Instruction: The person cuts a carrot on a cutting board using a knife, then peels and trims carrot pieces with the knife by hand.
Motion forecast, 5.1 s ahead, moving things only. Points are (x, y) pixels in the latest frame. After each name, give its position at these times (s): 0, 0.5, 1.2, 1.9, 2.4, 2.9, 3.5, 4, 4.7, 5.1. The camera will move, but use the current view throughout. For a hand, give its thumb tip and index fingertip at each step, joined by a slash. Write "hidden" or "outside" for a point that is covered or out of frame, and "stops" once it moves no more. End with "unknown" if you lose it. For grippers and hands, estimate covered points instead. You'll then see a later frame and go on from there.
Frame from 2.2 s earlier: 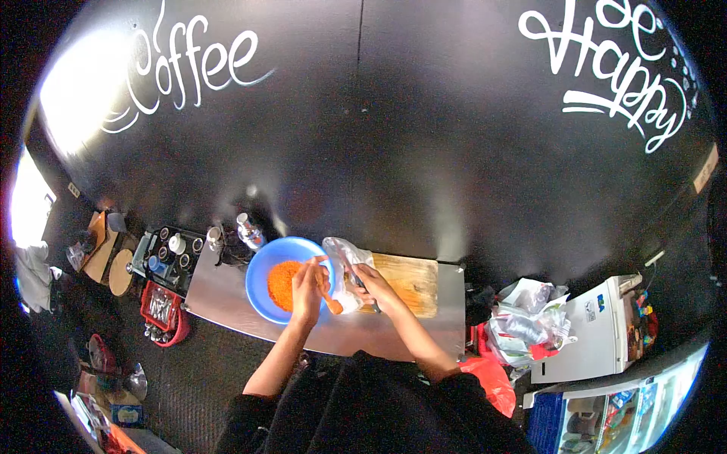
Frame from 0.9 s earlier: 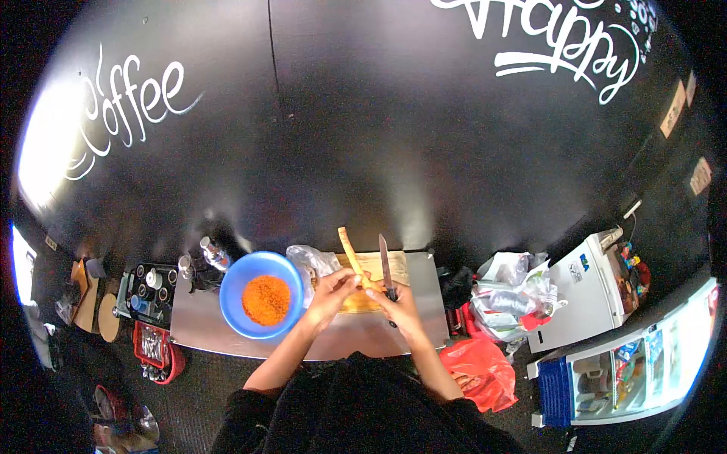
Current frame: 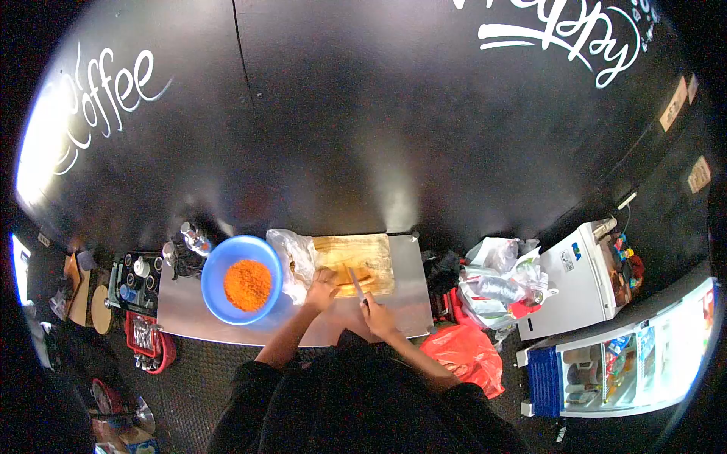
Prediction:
black-handled kitchen knife: (359, 291) (361, 286) (362, 285) (391, 279) (402, 272) (383, 260) (363, 285) (367, 286) (372, 281) (379, 275)
thin orange carrot: (348, 283) (347, 276) (347, 275) (361, 265) (371, 264) (360, 245) (358, 257) (362, 259) (369, 260) (375, 254)
left hand: (339, 287)/(339, 275) (338, 284)/(335, 275) (338, 286)/(335, 278) (351, 260)/(346, 247) (365, 266)/(369, 260) (354, 245)/(364, 241) (348, 254)/(365, 248) (352, 258)/(365, 250) (362, 258)/(372, 249) (365, 265)/(375, 248)
right hand: (362, 304)/(367, 298) (359, 298)/(364, 284) (363, 298)/(368, 293) (389, 289)/(394, 284) (402, 286)/(402, 285) (397, 278)/(390, 256) (383, 298)/(373, 273) (385, 303)/(377, 275) (387, 298)/(386, 273) (392, 288)/(390, 264)

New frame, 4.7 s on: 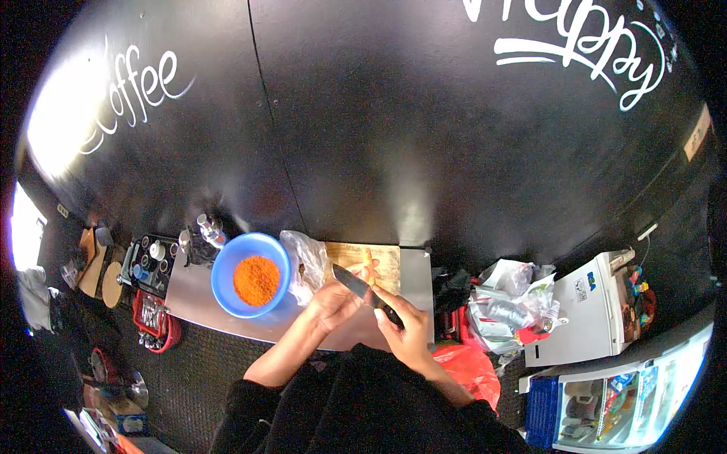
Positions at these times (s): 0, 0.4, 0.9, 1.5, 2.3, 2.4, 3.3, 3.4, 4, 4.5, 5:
black-handled kitchen knife: (366, 293) (374, 288) (367, 290) (367, 291) (364, 297) (363, 297) (332, 265) (323, 259) (302, 252) (289, 257) (299, 253)
thin orange carrot: (368, 272) (373, 266) (370, 270) (372, 274) (370, 277) (369, 279) (313, 280) (292, 276) (255, 270) (254, 282) (259, 282)
left hand: (360, 269)/(372, 261) (362, 276)/(374, 261) (359, 283)/(372, 265) (363, 288)/(371, 269) (359, 287)/(374, 271) (359, 290)/(373, 272) (301, 276)/(308, 270) (284, 279)/(291, 272) (248, 270)/(258, 267) (247, 280)/(257, 277) (252, 284)/(261, 279)
right hand: (378, 312)/(380, 287) (385, 303)/(386, 279) (379, 307)/(382, 282) (382, 310)/(382, 285) (382, 309)/(381, 283) (381, 313)/(379, 285) (345, 279)/(340, 264) (332, 272)/(327, 260) (298, 265)/(302, 267) (291, 270)/(297, 268) (297, 262)/(304, 260)

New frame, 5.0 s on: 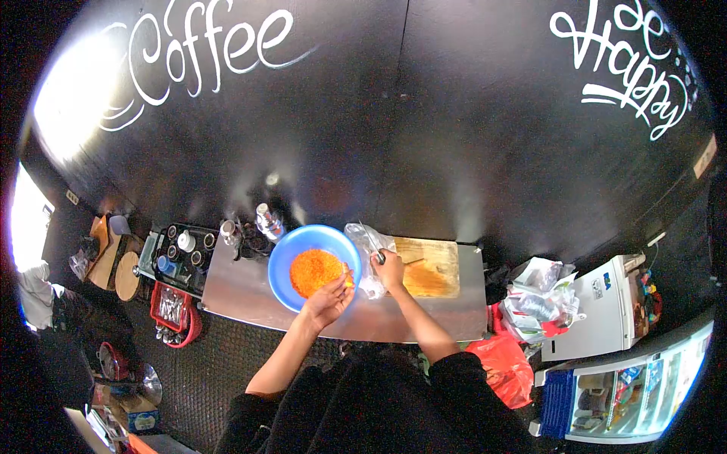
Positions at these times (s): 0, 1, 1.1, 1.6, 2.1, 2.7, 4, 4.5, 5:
black-handled kitchen knife: (374, 246) (432, 273) (438, 271) (467, 273) (475, 268) (483, 260) (474, 265) (477, 270) (475, 272)
thin orange carrot: (348, 277) (424, 263) (430, 262) (458, 258) (471, 256) (475, 249) (470, 263) (471, 267) (468, 269)
left hand: (340, 279)/(348, 274) (418, 276)/(421, 262) (424, 276)/(428, 261) (454, 275)/(457, 258) (461, 275)/(468, 264) (466, 263)/(472, 253) (463, 267)/(465, 257) (466, 273)/(467, 259) (461, 277)/(467, 267)
right hand: (372, 256)/(378, 254) (442, 288)/(442, 263) (449, 286)/(449, 262) (476, 285)/(473, 264) (485, 280)/(484, 259) (490, 271)/(490, 251) (479, 277)/(484, 254) (485, 282)/(490, 255) (482, 284)/(489, 257)

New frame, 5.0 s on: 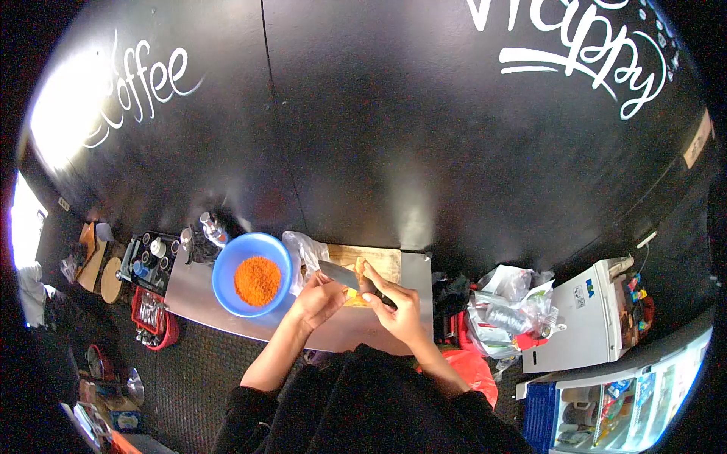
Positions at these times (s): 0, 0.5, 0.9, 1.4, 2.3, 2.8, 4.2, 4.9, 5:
black-handled kitchen knife: (354, 281) (352, 281) (351, 284) (343, 288) (348, 275) (332, 275) (274, 253) (301, 262) (302, 263)
thin orange carrot: (357, 278) (357, 287) (353, 290) (348, 290) (350, 291) (334, 282) (276, 272) stops
left hand: (349, 286)/(355, 275) (348, 288)/(354, 283) (342, 291)/(348, 285) (342, 289)/(346, 275) (346, 285)/(351, 285) (330, 277)/(335, 267) (272, 262)/(279, 264) (271, 266)/(280, 266) (269, 267)/(280, 266)
right hand: (367, 295)/(369, 265) (366, 293)/(366, 269) (363, 296)/(365, 268) (358, 302)/(360, 272) (361, 288)/(361, 262) (344, 288)/(345, 255) (282, 265)/(282, 251) (301, 262)/(299, 256) (301, 265)/(302, 263)

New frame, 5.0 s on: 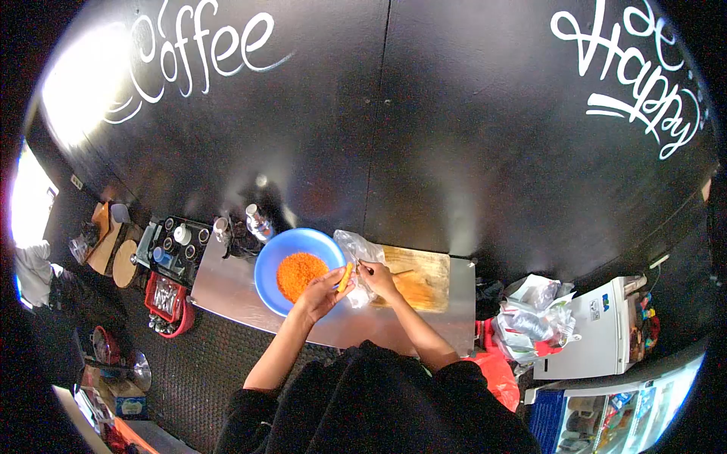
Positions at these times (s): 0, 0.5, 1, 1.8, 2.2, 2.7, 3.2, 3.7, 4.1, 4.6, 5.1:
black-handled kitchen knife: (360, 264) (368, 244) (373, 251) (368, 281) (367, 276) (372, 268) (372, 268) (372, 267) (374, 262) (374, 268) (366, 259)
thin orange carrot: (345, 277) (352, 281) (362, 284) (368, 279) (369, 281) (369, 279) (371, 278) (373, 281) (371, 277) (356, 273) (337, 282)
left hand: (339, 271)/(348, 270) (346, 278)/(353, 272) (356, 281)/(360, 275) (366, 284)/(365, 279) (368, 284)/(364, 281) (367, 277)/(367, 267) (365, 274)/(369, 264) (369, 277)/(370, 270) (369, 275)/(370, 266) (351, 271)/(355, 260) (324, 276)/(330, 270)
right hand: (359, 267)/(358, 264) (364, 260)/(371, 264) (369, 263)/(376, 256) (377, 294)/(375, 271) (375, 293)/(375, 273) (381, 282)/(371, 275) (383, 282)/(377, 267) (376, 283)/(378, 261) (382, 277)/(375, 266) (378, 266)/(370, 277) (361, 266)/(368, 268)

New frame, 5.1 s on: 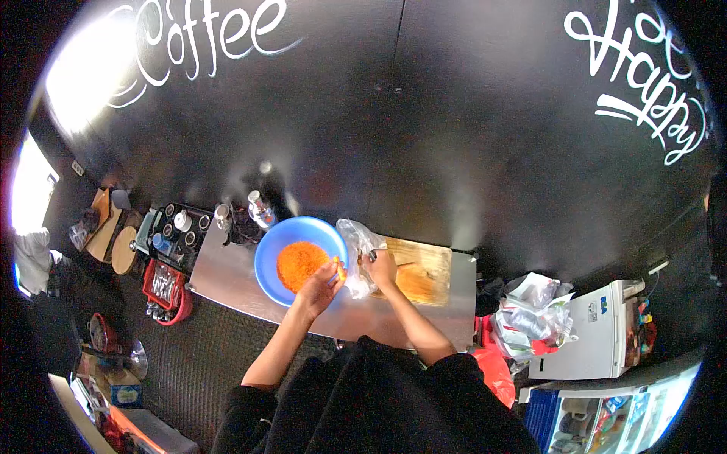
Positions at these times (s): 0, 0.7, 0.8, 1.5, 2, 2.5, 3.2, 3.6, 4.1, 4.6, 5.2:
black-handled kitchen knife: (368, 250) (389, 273) (396, 277) (419, 262) (385, 301) (389, 314) (381, 307) (378, 304) (378, 300) (376, 296) (374, 291)
thin orange carrot: (340, 271) (367, 261) (377, 260) (389, 285) (390, 278) (395, 287) (391, 285) (387, 283) (386, 280) (383, 280) (379, 281)
left hand: (326, 265)/(333, 259) (356, 264)/(357, 255) (366, 265)/(367, 254) (375, 285)/(387, 280) (381, 284)/(394, 275) (389, 296)/(402, 287) (378, 289)/(392, 282) (370, 277)/(389, 276) (371, 277)/(389, 273) (370, 280)/(387, 278) (368, 284)/(383, 270)
right hand: (364, 256)/(370, 259) (386, 274)/(385, 258) (396, 273)/(395, 257) (403, 280)/(400, 274) (398, 310)/(406, 275) (399, 324)/(413, 275) (391, 317)/(400, 287) (391, 315)/(395, 288) (390, 313)/(393, 284) (387, 308)/(391, 285) (387, 305)/(387, 284)

